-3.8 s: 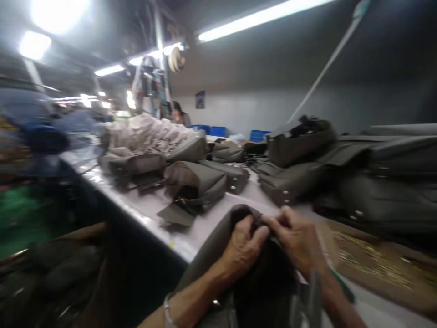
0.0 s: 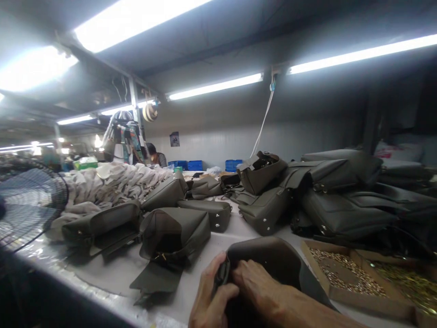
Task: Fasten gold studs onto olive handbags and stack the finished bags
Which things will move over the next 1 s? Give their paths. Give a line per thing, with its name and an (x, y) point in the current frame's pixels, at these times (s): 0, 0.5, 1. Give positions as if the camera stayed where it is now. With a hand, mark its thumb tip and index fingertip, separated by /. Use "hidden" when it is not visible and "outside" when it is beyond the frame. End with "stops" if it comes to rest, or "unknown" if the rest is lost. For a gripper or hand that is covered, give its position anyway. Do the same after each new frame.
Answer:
olive handbag: (266, 278) (270, 317) (276, 323)
left hand: (224, 293)/(241, 288) (221, 278)/(234, 261) (230, 277)/(240, 261)
right hand: (241, 295)/(232, 287) (269, 269)/(262, 271) (250, 269)/(249, 274)

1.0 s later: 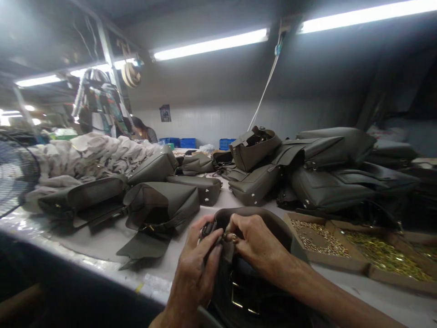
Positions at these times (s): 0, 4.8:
right hand: (234, 238)/(232, 242) (364, 234)/(359, 238)

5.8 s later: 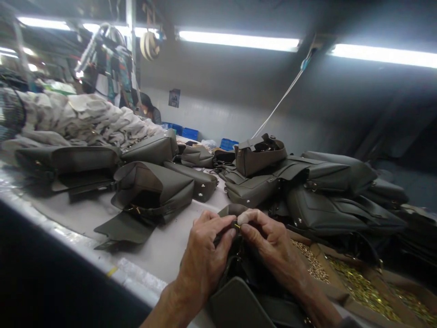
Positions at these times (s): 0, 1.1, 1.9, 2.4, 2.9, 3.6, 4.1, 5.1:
olive handbag: (246, 287) (259, 301) (255, 315) (253, 310) (259, 306) (255, 299) (250, 289) (241, 302)
gold stud post: (237, 226) (235, 228) (227, 248) (226, 246) (226, 243) (212, 264) (197, 300) (191, 289)
left hand: (231, 228)/(240, 219) (227, 237)/(238, 216) (209, 253)/(221, 233) (201, 242)/(201, 228) (210, 221)/(211, 219) (203, 236)/(208, 235) (196, 240)/(203, 237) (184, 252)/(192, 255)
right hand: (242, 222)/(239, 229) (234, 231)/(236, 233) (224, 252)/(226, 253) (228, 246)/(229, 249) (228, 247)/(229, 249) (215, 265)/(217, 271) (204, 301)/(201, 314) (198, 290)/(192, 296)

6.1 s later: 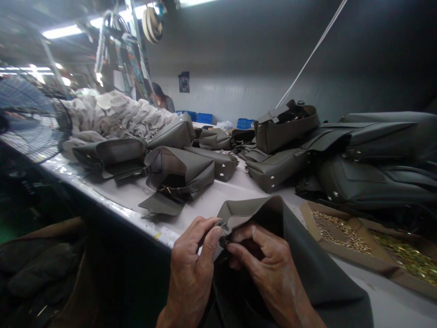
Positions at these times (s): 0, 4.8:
olive handbag: (280, 269) (224, 251)
left hand: (217, 226)/(224, 222) (287, 211)/(277, 221)

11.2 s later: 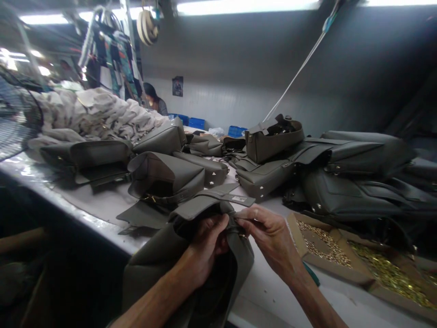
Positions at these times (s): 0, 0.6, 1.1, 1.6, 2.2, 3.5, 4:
olive handbag: (191, 264) (191, 271) (191, 265) (193, 266) (193, 264) (203, 207) hidden
right hand: (239, 220)/(236, 224) (240, 222)/(240, 225) (231, 218)/(238, 223) (238, 216)/(239, 221) (235, 218)/(238, 223) (229, 225)/(236, 222) unknown

